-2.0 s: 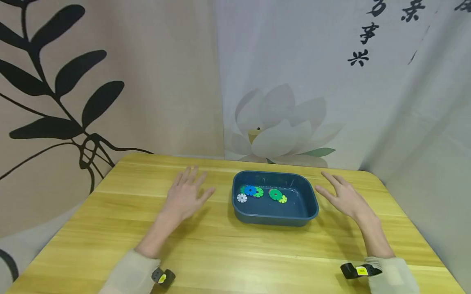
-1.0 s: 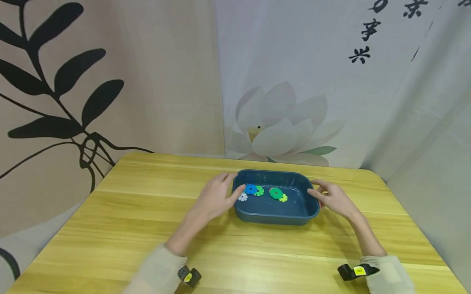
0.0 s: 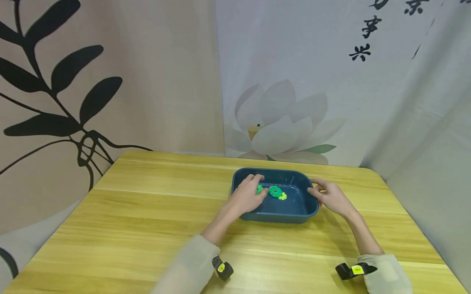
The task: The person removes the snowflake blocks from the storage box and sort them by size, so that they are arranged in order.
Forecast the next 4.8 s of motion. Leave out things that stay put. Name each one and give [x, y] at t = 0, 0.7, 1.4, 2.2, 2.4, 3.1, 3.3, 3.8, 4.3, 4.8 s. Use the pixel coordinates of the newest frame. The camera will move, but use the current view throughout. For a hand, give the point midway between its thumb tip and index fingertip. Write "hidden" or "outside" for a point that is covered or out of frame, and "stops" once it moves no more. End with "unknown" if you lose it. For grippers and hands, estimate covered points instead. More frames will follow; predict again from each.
large blue snowflake block: hidden hidden [264, 189] [265, 188] [264, 185] [256, 173] [250, 171] [230, 168] [219, 178] [219, 181]
left hand: [262, 183] [255, 183] [258, 187] [259, 188] [259, 185] [250, 172] [245, 169] [224, 166] [214, 176] [214, 179]

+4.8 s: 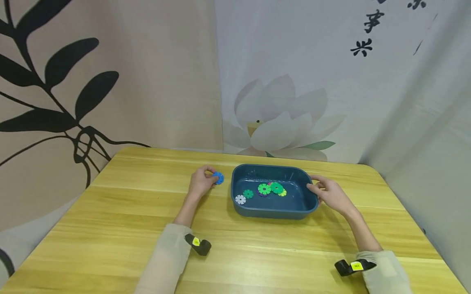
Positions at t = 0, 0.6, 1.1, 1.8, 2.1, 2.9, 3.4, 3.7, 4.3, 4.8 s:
large light green snowflake block: [264, 189] [264, 189] [264, 189] [264, 189] [264, 189] [264, 189] [266, 192] [267, 197] [266, 186] [270, 174]
left hand: [213, 176] [213, 177] [221, 170] [241, 168] [252, 172] [263, 179] [262, 188] [263, 194] [260, 185] [263, 174]

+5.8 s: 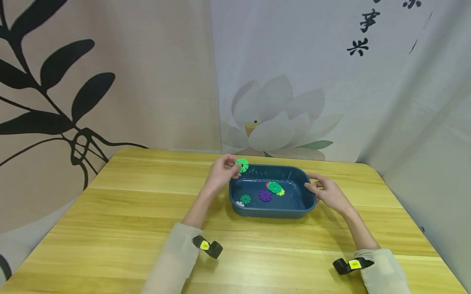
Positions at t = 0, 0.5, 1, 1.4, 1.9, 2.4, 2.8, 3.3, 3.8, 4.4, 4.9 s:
large light green snowflake block: [242, 165] [218, 167] [206, 176] stops
left hand: [235, 164] [212, 166] [200, 174] [198, 176] [199, 174] [212, 166] [232, 166] [256, 177] [266, 184] [263, 196] [267, 191]

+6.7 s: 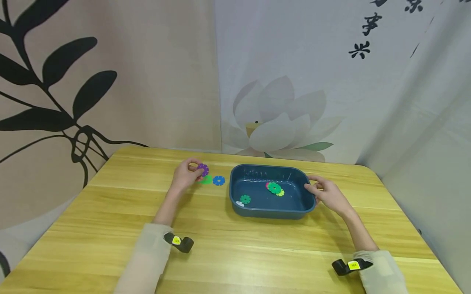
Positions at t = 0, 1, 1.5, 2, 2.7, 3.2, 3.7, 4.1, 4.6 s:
large purple snowflake block: [202, 170] [194, 178] stops
left hand: [198, 168] [188, 176] [188, 172] [209, 167] [245, 172] [262, 176] [271, 178] [275, 181] [273, 190]

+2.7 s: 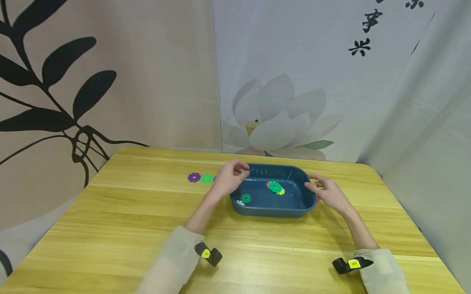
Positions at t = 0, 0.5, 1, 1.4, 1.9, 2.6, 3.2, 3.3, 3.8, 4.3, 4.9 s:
large teal green snowflake block: [274, 186] [274, 186] [274, 186] [274, 186] [276, 189] [276, 180] [259, 167] [254, 164] [227, 159] [199, 161] [181, 172]
left hand: [245, 171] [262, 175] [271, 176] [275, 179] [273, 188] [273, 180] [254, 168] [249, 165] [222, 159] [195, 159] [176, 169]

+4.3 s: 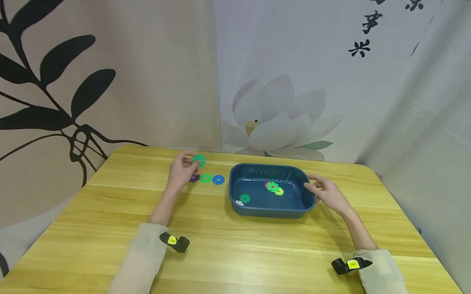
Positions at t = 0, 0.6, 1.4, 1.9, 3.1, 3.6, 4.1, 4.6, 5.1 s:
large teal green snowflake block: [199, 161] [180, 172] [181, 176] stops
left hand: [194, 159] [175, 169] [174, 171] [193, 165] [260, 173] [272, 176] [271, 183] [270, 189] [273, 181]

